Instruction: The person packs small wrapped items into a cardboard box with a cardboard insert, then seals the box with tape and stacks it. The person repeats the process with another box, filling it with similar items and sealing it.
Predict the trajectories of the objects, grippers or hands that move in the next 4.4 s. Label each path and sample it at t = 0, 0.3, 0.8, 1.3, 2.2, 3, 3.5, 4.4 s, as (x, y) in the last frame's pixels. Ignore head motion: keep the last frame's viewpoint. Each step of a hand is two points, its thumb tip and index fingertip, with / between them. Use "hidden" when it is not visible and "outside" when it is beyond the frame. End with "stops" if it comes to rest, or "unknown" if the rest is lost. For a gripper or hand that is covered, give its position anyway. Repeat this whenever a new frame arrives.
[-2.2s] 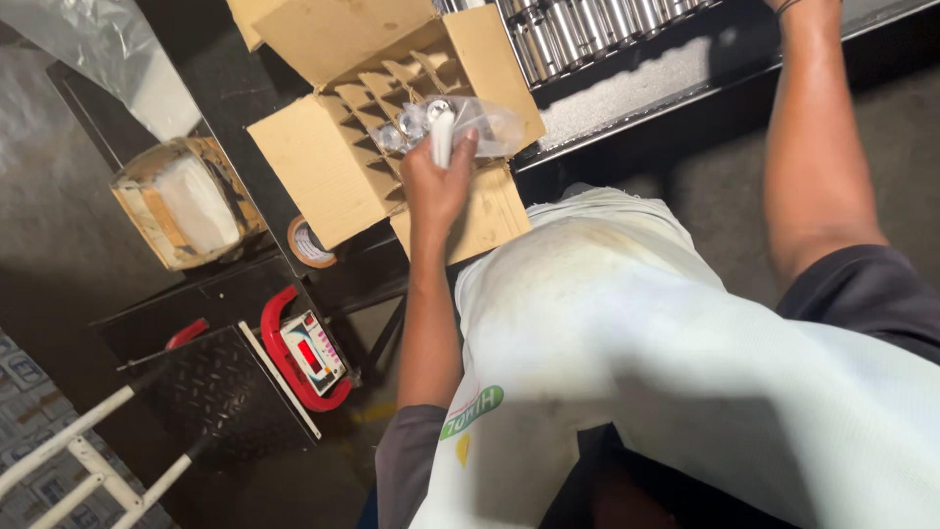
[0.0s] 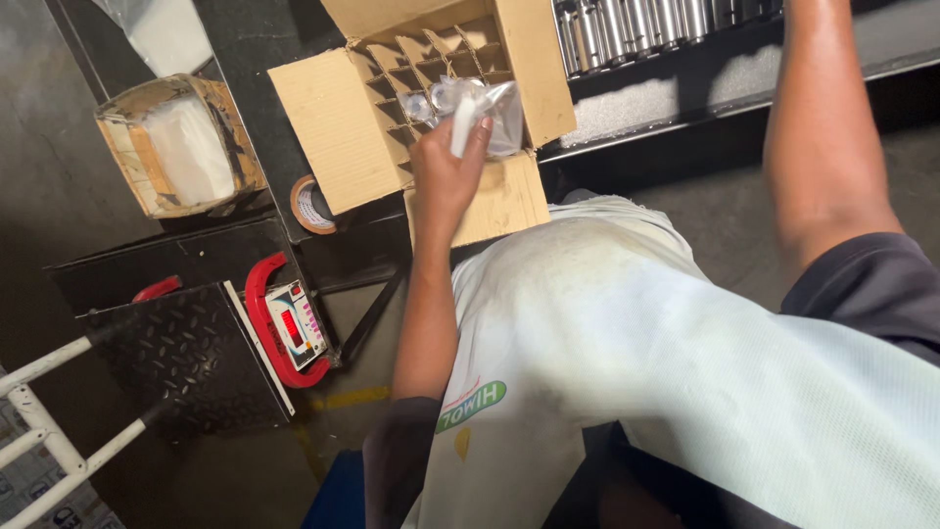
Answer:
bundle of white plastic bags: (463, 128) (482, 124) (422, 203) (441, 171) (464, 133) (444, 190) (430, 209) (383, 149)
steel cylinder: hidden (577, 97) (457, 170) hidden hidden (395, 127) stops
steel cylinder: hidden hidden hidden hidden hidden (481, 168) (430, 59) (439, 45)
clear plastic bag: (496, 118) (494, 102) (425, 156) hidden hidden (395, 127) stops
clear plastic bag: hidden hidden hidden hidden (525, 120) (484, 168) (414, 56) (439, 45)
left hand: (484, 123)/(477, 132) (500, 115)/(497, 114) (408, 160)/(417, 162) (439, 149)/(443, 130) (491, 129)/(477, 136) (441, 147)/(450, 151) (425, 163)/(432, 169) (418, 123)/(395, 131)

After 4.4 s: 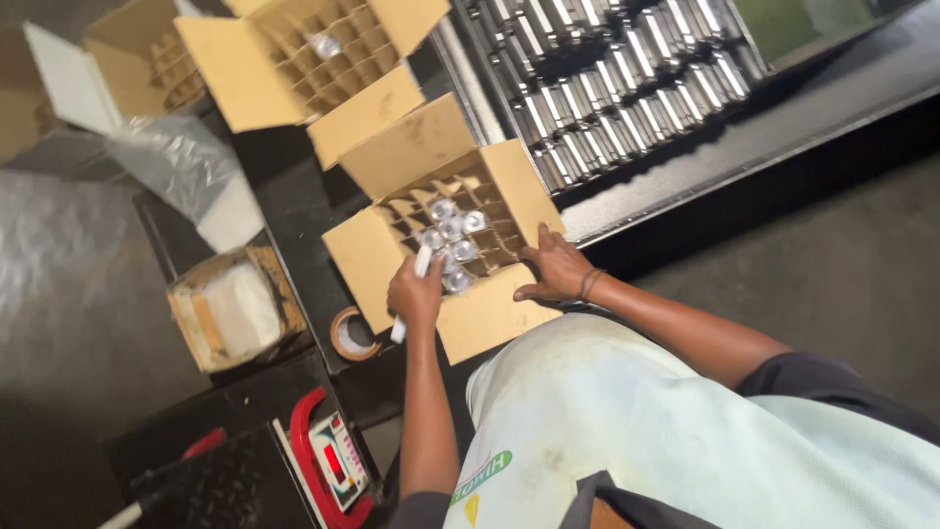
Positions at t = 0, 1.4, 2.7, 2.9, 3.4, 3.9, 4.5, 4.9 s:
bundle of white plastic bags: (414, 282) (478, 269) (482, 247) (478, 276) (448, 335) (445, 337) (436, 324) (447, 286)
steel cylinder: hidden hidden (528, 219) (499, 261) (454, 283) (449, 284) (449, 280) hidden
clear plastic bag: hidden hidden (499, 215) (507, 268) (454, 283) (449, 284) (449, 280) hidden
left hand: (440, 257)/(422, 267) (465, 248)/(467, 231) (503, 232)/(504, 233) (477, 250)/(478, 244) (414, 300)/(424, 310) (413, 302)/(421, 313) (428, 300)/(428, 285) (443, 245)/(447, 233)
right hand: (518, 297)/(519, 248) (496, 262)/(500, 252) (559, 226)/(544, 219) (510, 237)/(498, 229) (452, 282)/(444, 271) (441, 290)/(430, 281) (440, 282)/(438, 271) (473, 230)/(485, 234)

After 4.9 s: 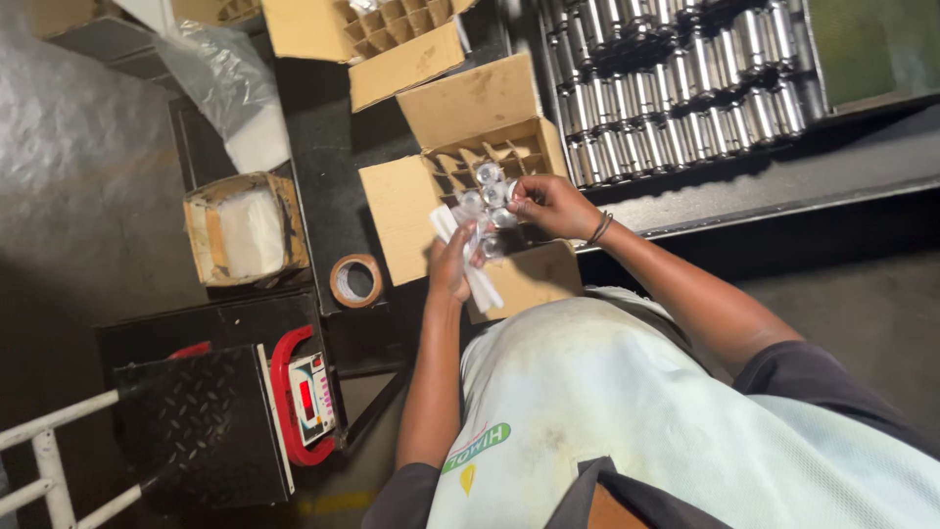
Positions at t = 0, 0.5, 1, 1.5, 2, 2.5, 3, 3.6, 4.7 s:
bundle of white plastic bags: (466, 257) (485, 219) (480, 223) (490, 217) (442, 297) (441, 312) (476, 271) (478, 222) (498, 220)
steel cylinder: hidden hidden (775, 27) (551, 204) (477, 248) (450, 226) hidden hidden hidden
clear plastic bag: (492, 209) (537, 219) (521, 222) (520, 197) (466, 246) (450, 226) hidden hidden hidden
clear plastic bag: hidden hidden hidden hidden hidden hidden hidden (505, 229) (524, 212)
left hand: (471, 217)/(477, 207) (516, 203)/(513, 210) (500, 218)/(492, 224) (513, 207)/(513, 212) (419, 257)/(429, 264) (427, 273)/(430, 276) (453, 239)/(455, 224) (496, 220)/(486, 230) (514, 210)/(508, 218)
right hand: (504, 209)/(514, 215) (554, 212)/(561, 201) (716, 65)/(776, 24) (584, 194)/(573, 198) (467, 240)/(454, 231) (445, 247)/(436, 223) (473, 236)/(479, 226) (626, 148)/(655, 99) (662, 89)/(705, 85)

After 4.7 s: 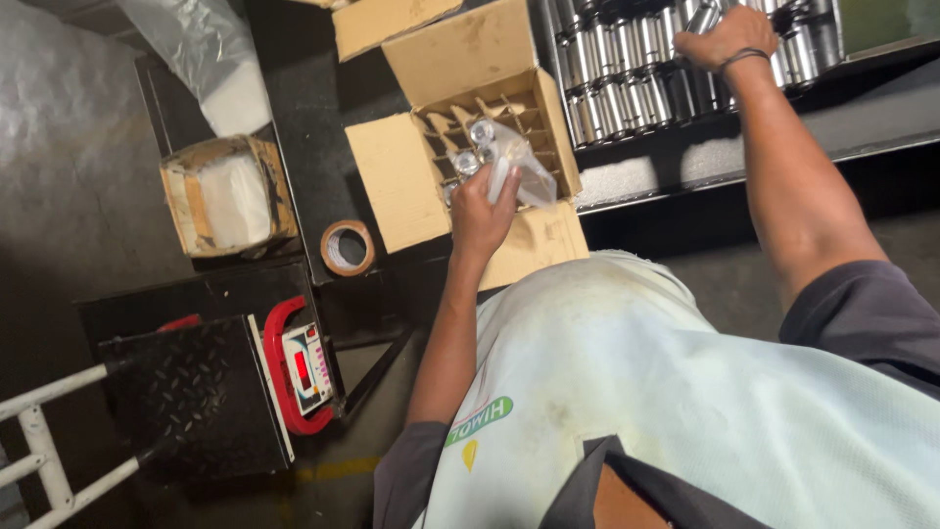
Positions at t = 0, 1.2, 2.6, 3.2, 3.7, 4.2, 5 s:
bundle of white plastic bags: (499, 179) (467, 234) (469, 244) (490, 178) (484, 182) (519, 179) (442, 267)
steel cylinder: (705, 21) (498, 189) (460, 139) (452, 138) stops
steel cylinder: hidden hidden hidden hidden (715, 9) (542, 158) (438, 160)
clear plastic bag: (526, 170) (496, 196) (460, 139) (452, 138) stops
clear plastic bag: hidden hidden hidden (531, 192) (514, 176) (516, 146) (438, 160)
left hand: (516, 169)/(509, 178) (464, 193)/(474, 201) (467, 219)/(469, 204) (514, 178)/(510, 184) (499, 181)/(490, 187) (526, 169)/(525, 165) (424, 223)/(433, 228)
right hand: (670, 38)/(714, 33) (510, 172)/(496, 159) (447, 136)/(453, 112) (553, 188)/(560, 168) (653, 37)/(696, 21) (570, 168)/(568, 157) (430, 180)/(418, 141)

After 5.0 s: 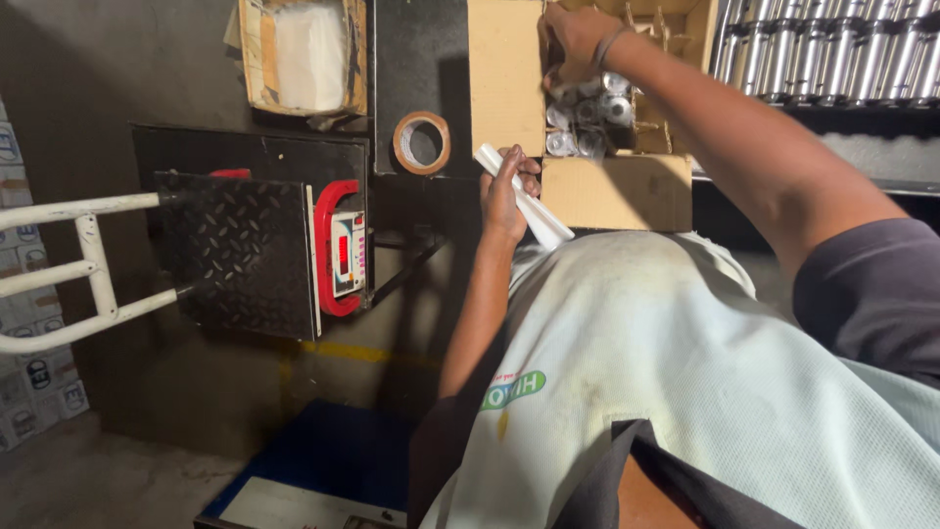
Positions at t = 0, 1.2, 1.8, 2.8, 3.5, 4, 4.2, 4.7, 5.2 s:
bundle of white plastic bags: (523, 197) (575, 111) (645, 143) (553, 184) (649, 170) (628, 127) (605, 127) (680, 164) (528, 195)
steel cylinder: hidden hidden (653, 120) (607, 155) hidden hidden hidden hidden (617, 148)
clear plastic bag: hidden (633, 103) (651, 128) (607, 155) hidden hidden hidden hidden (617, 148)
clear plastic bag: hidden hidden hidden hidden (684, 134) (664, 129) (649, 127) (627, 120) hidden
left hand: (519, 143)/(526, 152) (599, 104)/(585, 112) (660, 141)/(659, 130) (568, 153)/(571, 140) (660, 132)/(661, 114) (657, 120)/(648, 121) (634, 120)/(620, 132) (667, 144)/(671, 136) (515, 142)/(524, 158)

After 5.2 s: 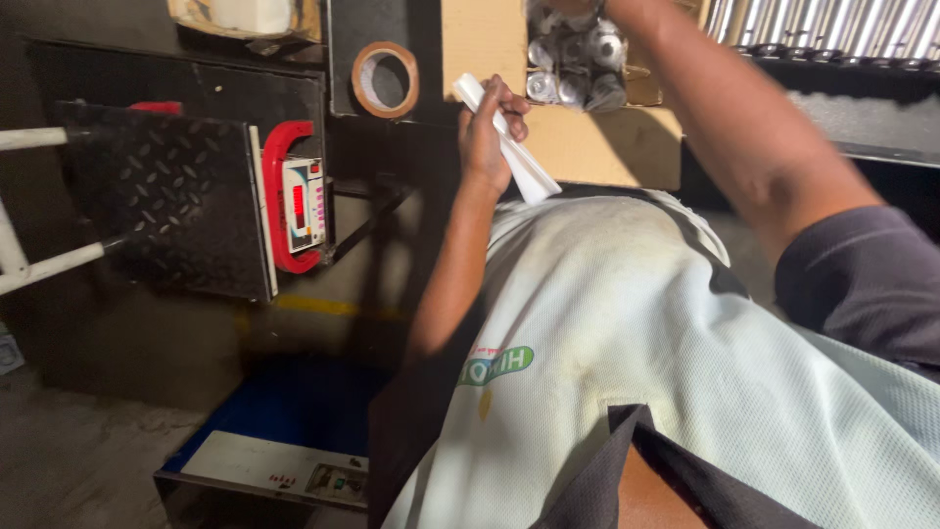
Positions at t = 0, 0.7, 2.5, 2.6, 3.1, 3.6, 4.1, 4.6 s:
bundle of white plastic bags: (507, 141) (522, 137) (583, 47) (590, 41) (540, 101) (498, 137) (532, 103) (613, 75)
steel cylinder: hidden hidden hidden outside (590, 90) outside outside outside
clear plastic bag: hidden hidden (629, 62) (635, 57) (587, 89) outside outside outside
left hand: (494, 81)/(503, 99) (529, 109)/(540, 95) (614, 41)/(603, 47) (621, 31)/(607, 42) (533, 24)/(541, 54) (497, 69)/(500, 91) (514, 51)/(529, 39) (660, 66)/(656, 64)

